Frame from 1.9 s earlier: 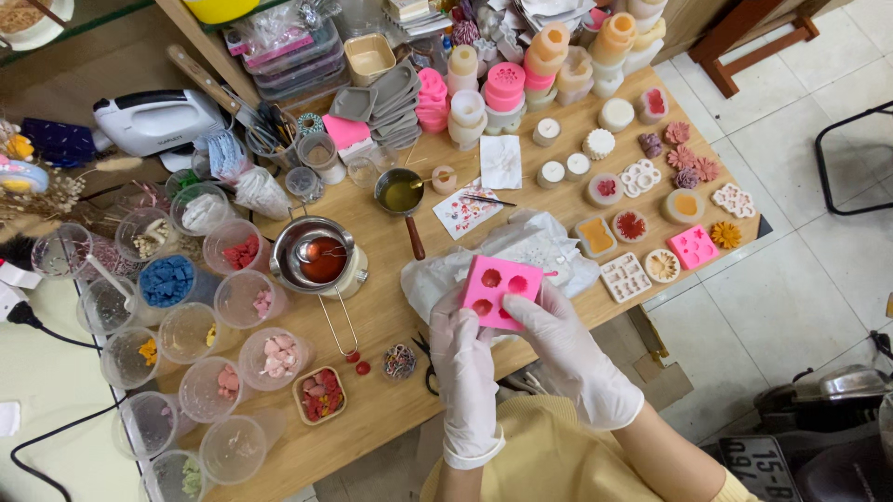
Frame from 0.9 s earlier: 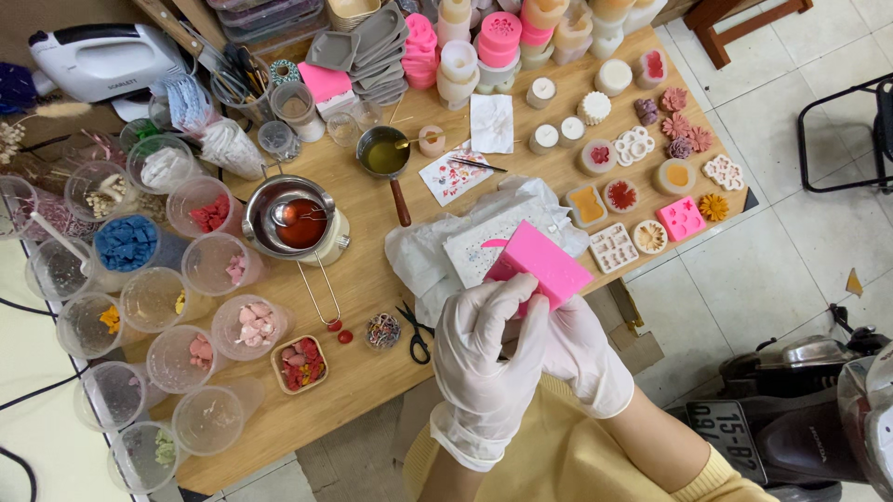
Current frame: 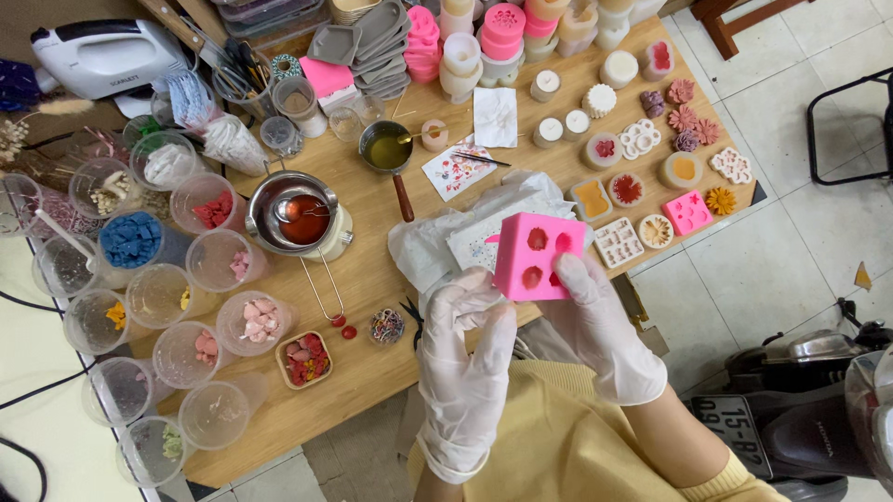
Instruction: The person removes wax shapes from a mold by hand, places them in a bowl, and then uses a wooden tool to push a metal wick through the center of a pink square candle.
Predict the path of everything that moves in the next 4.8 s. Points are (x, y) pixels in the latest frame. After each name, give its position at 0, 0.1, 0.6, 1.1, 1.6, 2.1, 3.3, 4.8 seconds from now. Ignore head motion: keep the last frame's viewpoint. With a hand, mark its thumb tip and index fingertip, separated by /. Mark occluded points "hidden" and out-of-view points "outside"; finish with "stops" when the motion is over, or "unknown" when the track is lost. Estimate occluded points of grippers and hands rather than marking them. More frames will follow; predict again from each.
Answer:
pink four-cavity silicone mold: (540, 257) (544, 260) (514, 275) (510, 281) (515, 290) (519, 292) (510, 299) (501, 291)
red wax strawberry: (532, 278) (522, 282) (498, 299) (495, 307) (500, 313) (502, 316) (485, 343) (492, 317)
red wax strawberry: (537, 240) (534, 247) (493, 266) (487, 273) (494, 279) (496, 281) (491, 291) (478, 290)
left hand: (500, 312)/(478, 280) (502, 308)/(475, 271) (485, 300)/(481, 275) (472, 300)/(480, 280) (480, 306)/(482, 291) (482, 305)/(493, 305) (463, 321)/(482, 302) (478, 318)/(484, 302)
right hand: (570, 262)/(537, 234) (564, 269)/(545, 232) (520, 311)/(508, 266) (518, 309)/(507, 273) (524, 311)/(511, 279) (526, 308)/(516, 287) (518, 316)/(499, 285) (510, 307)/(503, 284)

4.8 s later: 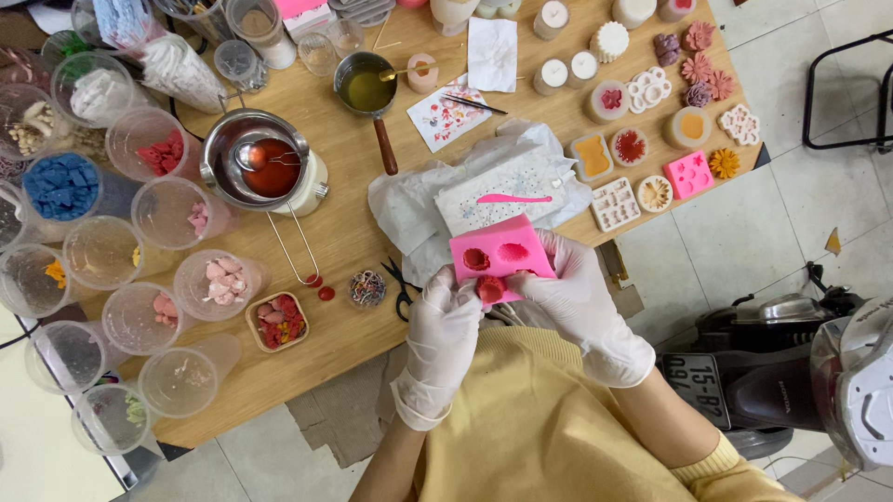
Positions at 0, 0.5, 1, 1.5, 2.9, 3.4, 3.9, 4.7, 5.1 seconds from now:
pink four-cavity silicone mold: (501, 261) (502, 260) (495, 253) (492, 252) (499, 227) (515, 215) (488, 212) (494, 205) (494, 205)
red wax strawberry: (490, 289) (491, 287) (482, 283) (473, 289) (482, 264) (465, 284) (424, 299) (398, 337) (382, 335)
red wax strawberry: (476, 258) (478, 256) (469, 254) (466, 254) (479, 218) (494, 206) (469, 208) (476, 203) (476, 203)
left hand: (474, 288)/(481, 270) (477, 286)/(489, 278) (464, 276)/(471, 256) (462, 273)/(469, 285) (453, 252)/(478, 246) (445, 258)/(467, 233) (372, 278)/(432, 235) (350, 322)/(404, 262) (334, 331)/(382, 277)
right hand: (511, 280)/(504, 254) (511, 276)/(506, 248) (510, 273)/(504, 251) (505, 269)/(498, 252) (506, 245)/(501, 232) (523, 237)/(516, 219) (489, 227)/(498, 194) (434, 374)/(406, 341) (418, 357)/(390, 351)

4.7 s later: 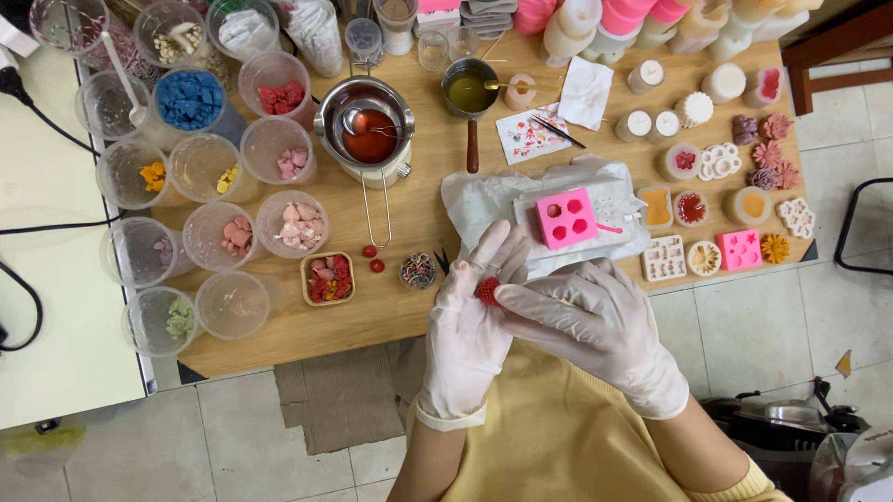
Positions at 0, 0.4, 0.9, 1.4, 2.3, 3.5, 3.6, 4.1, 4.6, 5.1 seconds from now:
pink four-cavity silicone mold: (567, 219) (567, 219) (567, 219) (567, 219) (567, 219) (561, 228) (561, 226) (563, 226) (576, 280) (517, 314)
red wax strawberry: (488, 291) (466, 292) (437, 296) (367, 272) (364, 247) (389, 258) stops
red wax strawberry: (554, 211) (554, 211) (554, 211) (554, 211) (554, 211) (553, 219) (552, 218) (556, 219) (565, 273) (546, 280)
left hand: (457, 264)/(504, 229) (427, 276)/(472, 242) (402, 297)/(434, 267) (360, 348)/(376, 325) (369, 347)/(381, 326) (484, 287)/(499, 275) (504, 273)/(514, 259) (556, 213)/(558, 197) (590, 257)/(586, 228) (558, 284)/(582, 281)
right hand: (513, 334)/(507, 290) (500, 316)/(483, 300) (457, 302)/(455, 286) (373, 274)/(376, 263) (374, 248)/(366, 241) (537, 257)/(607, 184) (544, 253)/(604, 180) (571, 275)/(664, 180) (629, 303)/(615, 242) (611, 321)/(638, 264)

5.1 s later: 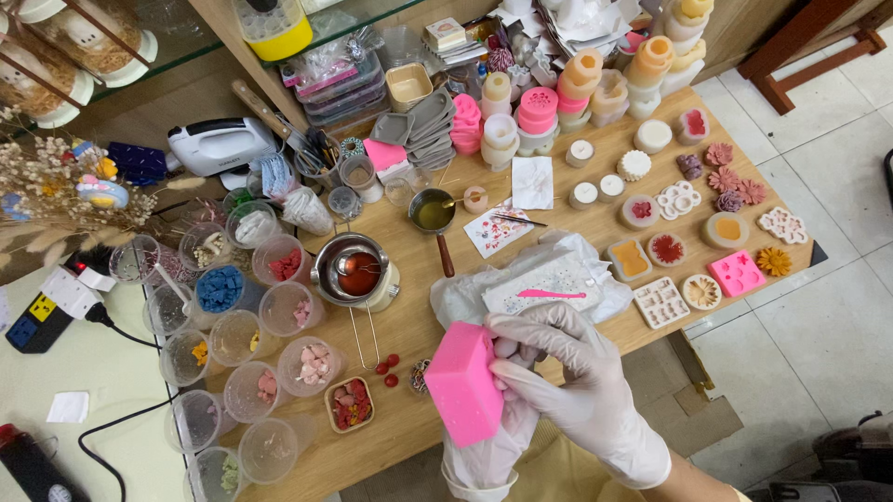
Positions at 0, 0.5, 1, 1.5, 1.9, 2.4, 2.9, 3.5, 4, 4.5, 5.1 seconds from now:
pink four-cavity silicone mold: (465, 383) (488, 406) (491, 387) (529, 358) (528, 364) (536, 382) (537, 395) (532, 407) (536, 406) (536, 402) (531, 386)
red wax strawberry: (485, 348) (475, 357) (465, 366) (517, 347) (516, 354) (520, 367) (523, 380) (504, 393) (503, 397) (511, 399) (511, 375)
left hand: (478, 351)/(491, 344) (465, 344)/(495, 359) (433, 351)/(479, 343) (492, 347)/(495, 332) (499, 346)/(497, 335) (494, 356)/(505, 348) (492, 362)/(500, 356) (485, 384)/(487, 362) (492, 384)/(499, 369) (493, 372)/(505, 371) (482, 351)/(484, 340)
right hand: (498, 373)/(500, 322) (511, 378)/(513, 362) (562, 353)/(539, 319) (527, 345)/(518, 318) (526, 346)/(510, 333) (532, 357)/(520, 351) (537, 372)/(519, 361) (533, 384)/(523, 379) (529, 379)/(517, 370) (528, 374)/(519, 370) (525, 358)/(516, 353)

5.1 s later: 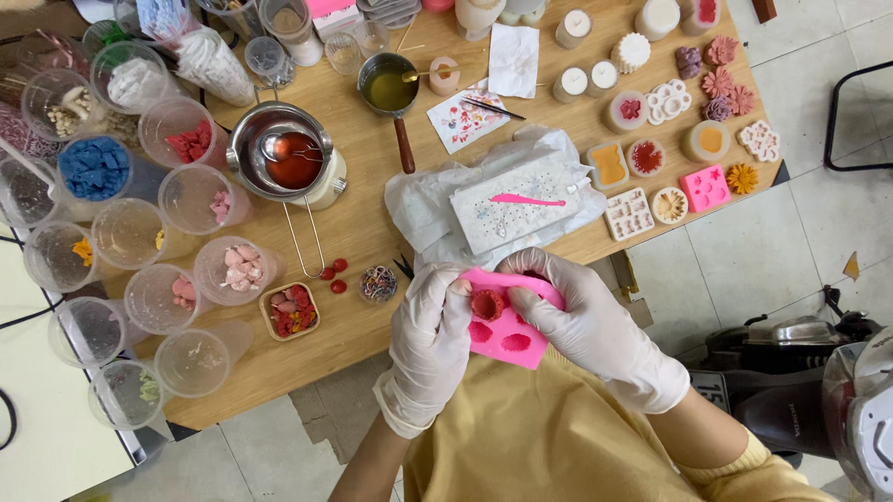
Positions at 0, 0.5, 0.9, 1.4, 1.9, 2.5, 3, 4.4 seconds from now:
pink four-cavity silicone mold: (509, 318) (515, 317) (524, 317) (525, 307) (509, 307) (502, 303) (499, 339) (497, 322)
red wax strawberry: (487, 304) (497, 299) (497, 301) (513, 289) (499, 292) (502, 304) (506, 357) (492, 309)
left hand: (463, 283)/(466, 270) (468, 285)/(467, 266) (472, 290)/(475, 269) (491, 284)/(485, 274) (476, 287)/(482, 280) (481, 318)/(475, 275) (484, 361)/(480, 313) (462, 300)/(477, 281)
right hand: (513, 293)/(499, 283) (515, 290)/(506, 285) (528, 284)/(511, 278) (522, 281)/(511, 268) (527, 283)/(506, 268) (524, 296)/(501, 269) (534, 356)/(508, 310) (519, 311)/(497, 287)

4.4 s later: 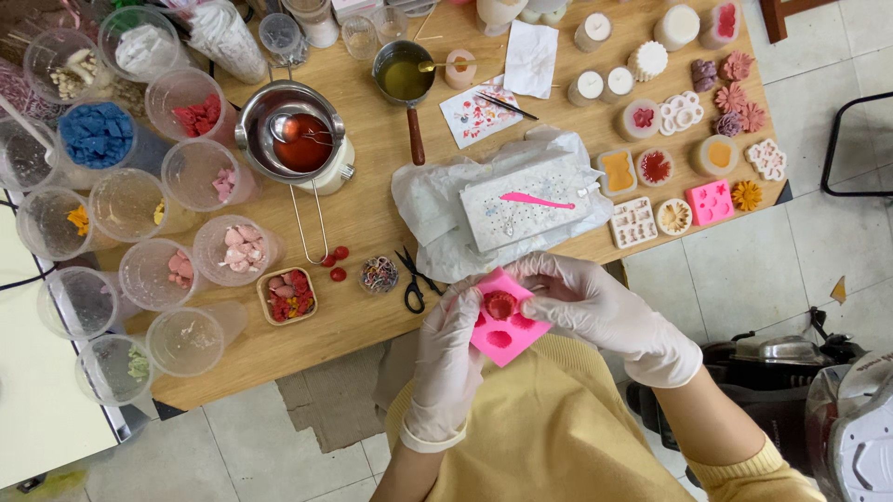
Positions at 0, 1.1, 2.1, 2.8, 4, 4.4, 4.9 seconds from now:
pink four-cavity silicone mold: (504, 318) (454, 277) (481, 228) (480, 217) (472, 224) stops
red wax strawberry: (500, 305) (484, 268) (526, 244) (538, 240) (309, 307) (305, 302) (320, 292)
left hand: (469, 294)/(485, 276) (470, 281)/(446, 267) (462, 215)/(460, 211) (466, 202)/(438, 179) (308, 307)/(292, 305) (295, 309)/(286, 307) (321, 298)/(316, 291)
right hand: (528, 308)/(505, 283) (476, 289)/(488, 252) (556, 228)/(527, 230) (567, 232)/(535, 205) (530, 289)/(559, 228) (514, 284)/(535, 226) (513, 284)/(527, 229)

